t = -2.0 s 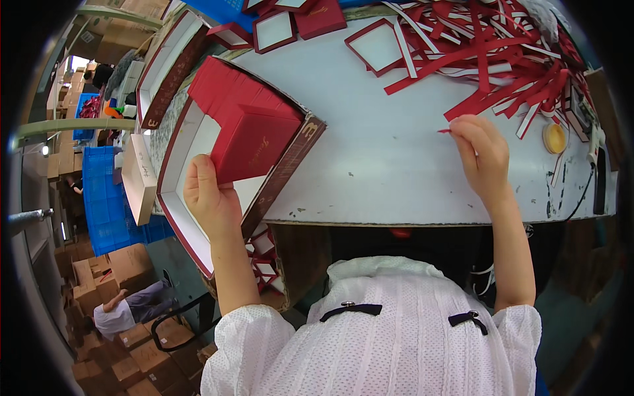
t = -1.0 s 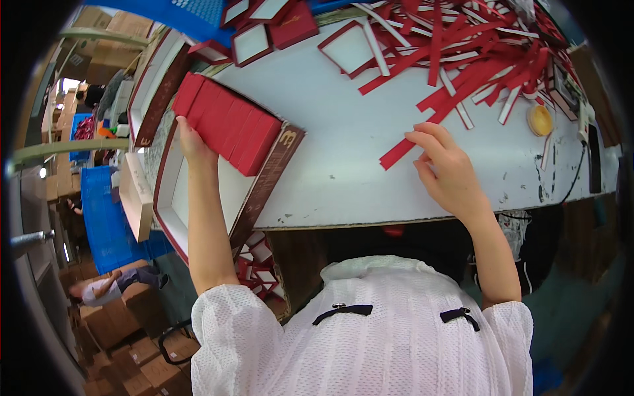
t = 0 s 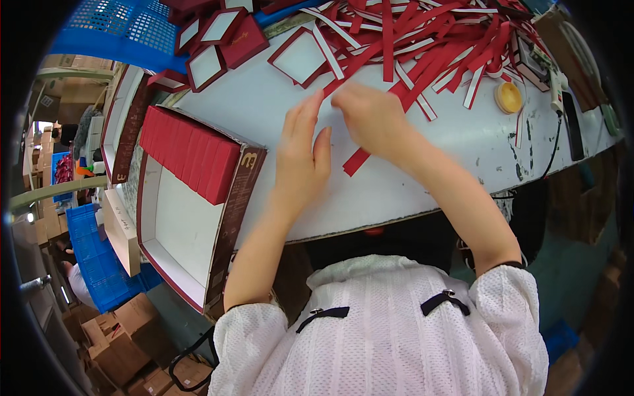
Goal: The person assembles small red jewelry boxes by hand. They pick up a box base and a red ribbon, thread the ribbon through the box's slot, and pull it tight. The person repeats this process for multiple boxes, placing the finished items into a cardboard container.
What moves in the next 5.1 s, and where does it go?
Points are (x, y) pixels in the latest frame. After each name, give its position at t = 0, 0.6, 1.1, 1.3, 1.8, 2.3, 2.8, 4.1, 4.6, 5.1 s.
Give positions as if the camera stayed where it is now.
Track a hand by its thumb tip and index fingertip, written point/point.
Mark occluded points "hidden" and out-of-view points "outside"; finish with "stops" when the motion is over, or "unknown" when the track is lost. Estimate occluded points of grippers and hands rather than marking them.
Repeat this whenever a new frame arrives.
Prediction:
red jewelry box lid: (299, 56) (299, 56) (299, 56) (299, 56) (299, 56) (299, 56) (299, 56) (337, 53) (397, 152) (389, 177)
red adhesive ribbon strip: (328, 52) (319, 35) (365, 131) (397, 136) (413, 197) (418, 199) (398, 207) (533, 232) (463, 158) (410, 208)
white ribbon backing paper: hidden hidden hidden hidden hidden (415, 198) (486, 211) hidden hidden hidden
left hand: (328, 133)/(327, 99) (320, 66)/(329, 59) (350, 162)/(367, 152) (377, 195)/(380, 158) (383, 184)/(390, 190) (414, 206)/(421, 210) (339, 209)/(349, 202) (297, 74)/(316, 65) (361, 202)/(378, 168) (357, 176)/(380, 164)
right hand: (347, 106)/(343, 100) (377, 128)/(375, 113) (372, 138)/(361, 110) (385, 187)/(374, 176) (434, 208)/(433, 187) (428, 217)/(435, 200) (519, 213)/(518, 209) (507, 259)/(494, 275) (438, 167)/(442, 159) (420, 218)/(430, 229)

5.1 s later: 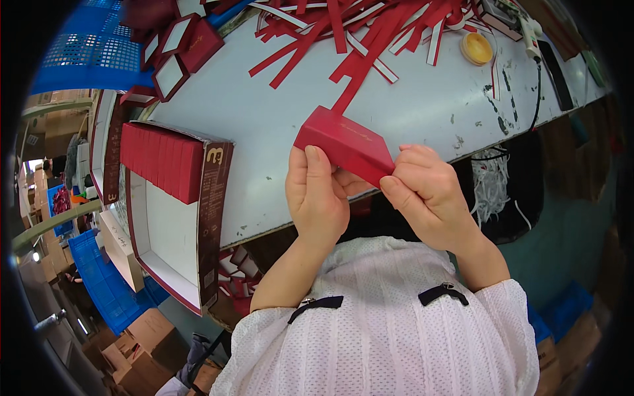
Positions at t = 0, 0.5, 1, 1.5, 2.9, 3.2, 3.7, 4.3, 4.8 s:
red jewelry box lid: (345, 145) (344, 154) (339, 146) (337, 153) (330, 140) (344, 146) (343, 154) (345, 178) (341, 198)
red adhesive ribbon strip: (369, 173) (373, 180) (369, 173) (371, 164) (367, 163) (367, 162) (409, 170) (366, 180) (341, 199)
left hand: (309, 149)/(333, 133) (351, 166)/(340, 144) (340, 155)/(339, 137) (276, 159)/(290, 144) (286, 146)/(314, 125) (284, 148)/(310, 138) (287, 151)/(318, 135) (314, 161)/(338, 148) (346, 194)/(336, 177)
right hand: (386, 184)/(402, 195) (388, 190)/(406, 201) (392, 180)/(402, 189) (414, 150)/(401, 135) (411, 160)/(405, 143) (411, 144)/(408, 130) (423, 158)/(429, 139) (421, 142)/(428, 113) (350, 197)/(360, 202)

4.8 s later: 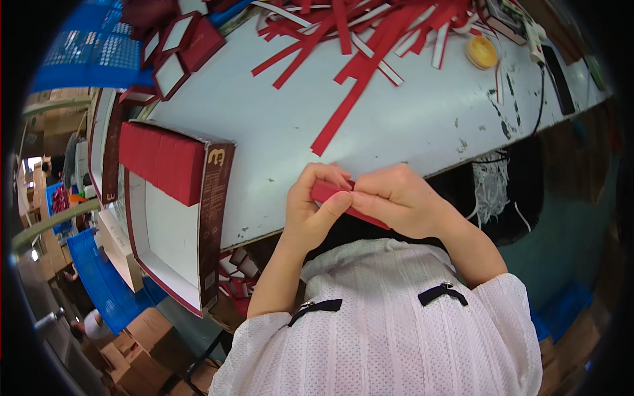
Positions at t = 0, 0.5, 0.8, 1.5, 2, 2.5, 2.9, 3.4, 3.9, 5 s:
red jewelry box lid: (347, 202) (178, 230) (173, 232) (190, 228) stops
red adhesive ribbon strip: (354, 95) (384, 92) (408, 108) (388, 108) (368, 95) (384, 123) (451, 138) (476, 170) (433, 181) (539, 235)
red adhesive ribbon strip: hidden hidden hidden hidden (384, 83) (348, 84) stops
white ribbon backing paper: hidden hidden hidden hidden hidden hidden (361, 170) (403, 183) (446, 180) hidden
left hand: (352, 198)/(342, 180) (144, 267)/(152, 253) (149, 253)/(157, 247) (306, 169)/(310, 169) (297, 145)/(302, 141) (313, 162)/(323, 160) (363, 182)/(375, 178) (397, 188)/(405, 192) (399, 186)/(395, 192) (398, 66)/(405, 36)
right hand: (357, 201)/(366, 206) (358, 141)/(353, 128) (358, 144)/(360, 133) (353, 143)/(352, 140) (337, 137)/(340, 123) (335, 170)/(343, 165) (384, 190)/(384, 170) (427, 191)/(425, 182) (465, 171)/(464, 169) (599, 252)/(569, 259)

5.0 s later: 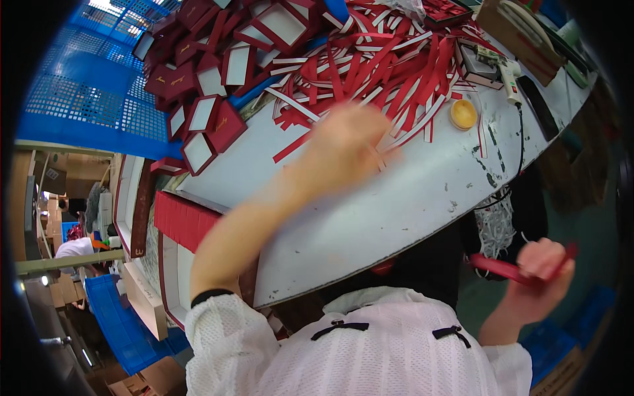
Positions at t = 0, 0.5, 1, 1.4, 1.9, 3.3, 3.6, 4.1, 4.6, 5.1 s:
red jewelry box lid: hidden (253, 26) (251, 118) (305, 178) (376, 228) (385, 239) (382, 233) (367, 223) (379, 230) (387, 230)
red adhesive ribbon strip: (510, 270) (535, 274) (529, 245) (447, 238) (439, 226) (409, 261) (406, 260) (404, 241) (408, 235) (410, 240)
left hand: (390, 156)/(392, 132) (272, 61)/(264, 49) (242, 125)/(243, 120) (243, 172)/(278, 154) (365, 315)/(361, 225) (355, 245)/(381, 225) (382, 245)/(379, 224) (337, 230)/(348, 212) (323, 228)/(339, 220) (323, 226)/(344, 217)
right hand: (572, 267)/(543, 281) (565, 270)/(551, 273) (542, 242)/(526, 251) (453, 245)/(441, 246) (422, 221)/(433, 210) (423, 264)/(436, 272) (420, 267)/(433, 270) (438, 236)/(435, 232) (440, 229)/(436, 219) (443, 234)/(439, 219)

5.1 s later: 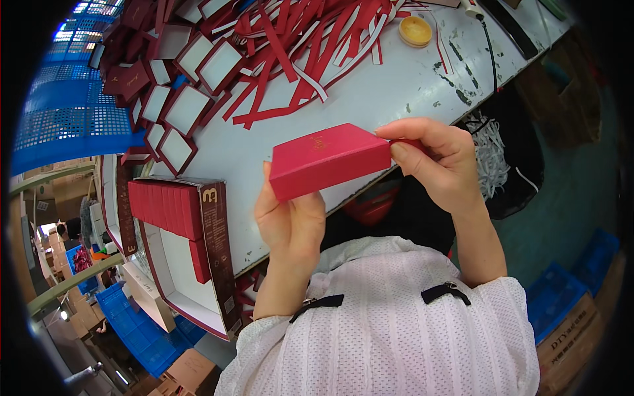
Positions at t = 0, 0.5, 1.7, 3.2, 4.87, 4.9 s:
red jewelry box lid: (329, 159) (326, 139) (327, 153) (234, 236) (200, 262) (200, 262)
red adhesive ribbon strip: (355, 164) (358, 157) (408, 146) hidden hidden hidden
red adhesive ribbon strip: hidden hidden hidden (316, 80) (342, 167) (342, 170)
left hand: (256, 168)/(272, 152) (265, 146)/(286, 130) (256, 166)/(284, 145) (223, 248)/(230, 240) (352, 181)/(360, 186) (352, 182)/(359, 188)
right hand: (397, 151)/(386, 134) (409, 147)/(401, 132) (420, 147)/(421, 117) (329, 92)/(339, 81) (361, 175)/(350, 166) (360, 175)/(349, 168)

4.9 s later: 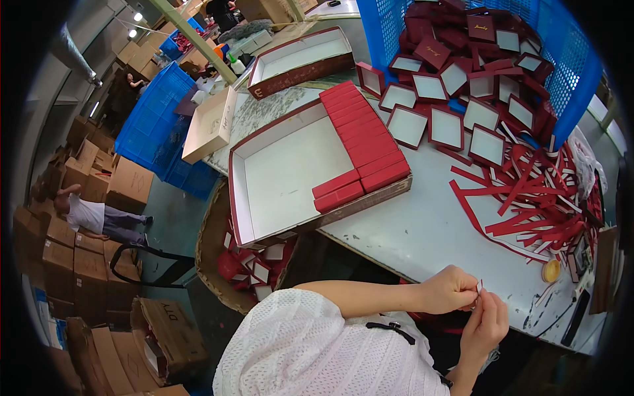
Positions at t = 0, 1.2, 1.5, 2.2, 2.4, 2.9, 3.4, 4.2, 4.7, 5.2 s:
red jewelry box lid: (446, 128) (446, 128) (447, 125) (505, 243) (492, 290) (492, 261) (485, 255) (481, 256) (465, 255) (475, 253)
red adhesive ribbon strip: (479, 287) (491, 313) (481, 365) (525, 306) (538, 297) (512, 289) (477, 283) (479, 289) (477, 285) (479, 290)
left hand: (474, 297)/(471, 302) (477, 318)/(487, 316) (462, 164)/(464, 152) (481, 216)/(496, 230) (466, 253)/(479, 266) (483, 294)/(496, 275) (468, 235)/(484, 237) (479, 261)/(484, 248) (448, 223)/(463, 224) (464, 255)/(479, 245)
right hand: (483, 299)/(486, 291) (481, 322)/(495, 311) outside/(524, 392) (512, 309)/(510, 308) (513, 307)/(524, 297) (505, 299)/(496, 294) (479, 299)/(479, 309) (482, 305)/(481, 317) (499, 302)/(505, 289) (483, 302)/(490, 290)

